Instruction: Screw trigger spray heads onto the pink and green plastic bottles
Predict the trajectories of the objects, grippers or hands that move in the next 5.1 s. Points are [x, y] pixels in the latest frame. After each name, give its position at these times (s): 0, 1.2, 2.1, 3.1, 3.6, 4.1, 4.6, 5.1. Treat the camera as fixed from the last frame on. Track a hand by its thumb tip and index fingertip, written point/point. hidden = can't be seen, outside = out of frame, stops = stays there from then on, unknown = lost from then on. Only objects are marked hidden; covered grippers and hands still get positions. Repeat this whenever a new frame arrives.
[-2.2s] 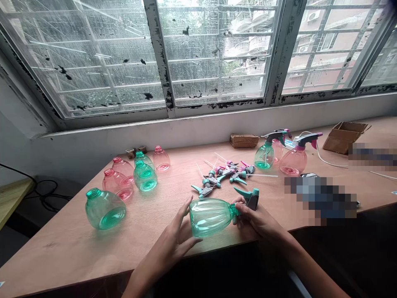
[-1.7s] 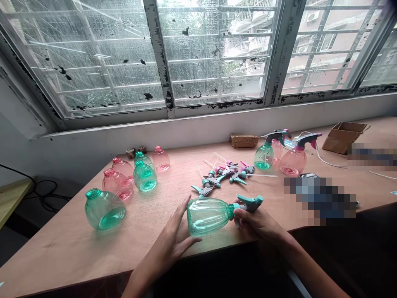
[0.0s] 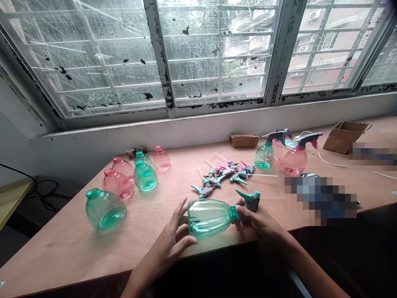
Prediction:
green plastic bottle: [210, 218] [210, 219] [210, 221] [211, 220] [210, 220] [211, 219] [211, 219] [210, 227]
left hand: [196, 237]/[187, 199] [198, 239]/[188, 199] [199, 243]/[189, 200] [198, 243]/[190, 202] [197, 241]/[188, 200] [198, 241]/[188, 200] [198, 241]/[191, 201] [201, 252]/[196, 210]
right hand: [236, 208]/[235, 213] [235, 209]/[234, 214] [235, 209]/[233, 213] [235, 209]/[233, 212] [235, 208]/[233, 211] [236, 208]/[235, 213] [238, 207]/[235, 210] [237, 210]/[242, 220]

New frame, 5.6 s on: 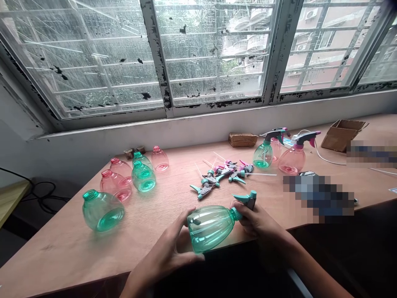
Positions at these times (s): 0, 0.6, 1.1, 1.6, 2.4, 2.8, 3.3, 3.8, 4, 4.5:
green plastic bottle: [211, 228] [213, 224] [209, 228] [209, 227] [209, 224] [276, 179] [278, 165] [274, 161] [273, 159] [274, 157]
gray and teal trigger spray head: [247, 203] [242, 198] [242, 199] [243, 201] [245, 197] [291, 148] [278, 140] [276, 137] [277, 135] [278, 135]
left hand: [199, 257]/[194, 208] [204, 256]/[198, 210] [206, 264]/[196, 209] [201, 255]/[195, 208] [203, 254]/[195, 208] [206, 251]/[201, 213] [204, 247]/[208, 225] stops
right hand: [233, 202]/[240, 212] [237, 199]/[232, 203] [238, 206]/[232, 209] [243, 201]/[237, 220] [238, 202]/[235, 214] [288, 158]/[297, 155] [276, 142]/[288, 145] [277, 141]/[286, 143] [275, 138]/[287, 141] [277, 139]/[299, 129]

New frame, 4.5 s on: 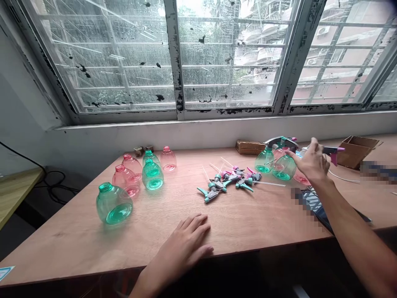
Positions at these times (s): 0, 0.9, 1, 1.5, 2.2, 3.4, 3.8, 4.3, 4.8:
green plastic bottle: [153, 175] [153, 175] [155, 175] [174, 200] [187, 222] [191, 215] [196, 215] [204, 216] [207, 220]
gray and teal trigger spray head: [212, 195] [212, 195] [212, 195] [207, 202] [237, 199] [282, 189] [253, 202] [245, 208] [249, 212]
left hand: [211, 248]/[216, 229] [167, 165]/[156, 153] [164, 163]/[152, 151] [184, 195]/[169, 178] [197, 244]/[180, 209] [195, 230]/[186, 200] [199, 232]/[184, 201] [196, 223]/[190, 200] [203, 238]/[193, 200]
right hand: [289, 149]/[313, 141] [224, 180]/[215, 173] [216, 182]/[209, 175] [209, 211]/[203, 201] [240, 208]/[232, 200] [292, 190]/[271, 187] [253, 202]/[239, 198] [233, 219]/[229, 205] [234, 225]/[229, 211]

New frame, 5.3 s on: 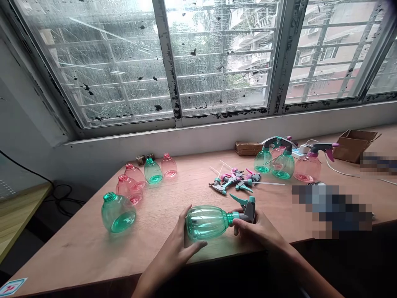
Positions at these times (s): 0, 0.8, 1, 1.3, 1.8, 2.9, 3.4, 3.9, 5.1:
green plastic bottle: [207, 223] [209, 225] [209, 226] [210, 230] [212, 233] [211, 229] stops
left hand: [202, 240]/[192, 206] [205, 249]/[193, 208] [198, 235]/[193, 208] [207, 258]/[194, 208] [203, 250]/[196, 213] [202, 245]/[194, 209] [204, 245]/[193, 208] [205, 247]/[194, 209] [205, 252]/[195, 208]
right hand: [233, 219]/[230, 215] [234, 226]/[235, 223] [234, 226]/[235, 223] [234, 226]/[237, 223] [235, 224]/[237, 221] [235, 226]/[234, 223] [235, 227]/[233, 224] [235, 224]/[236, 222] [236, 225]/[236, 219]

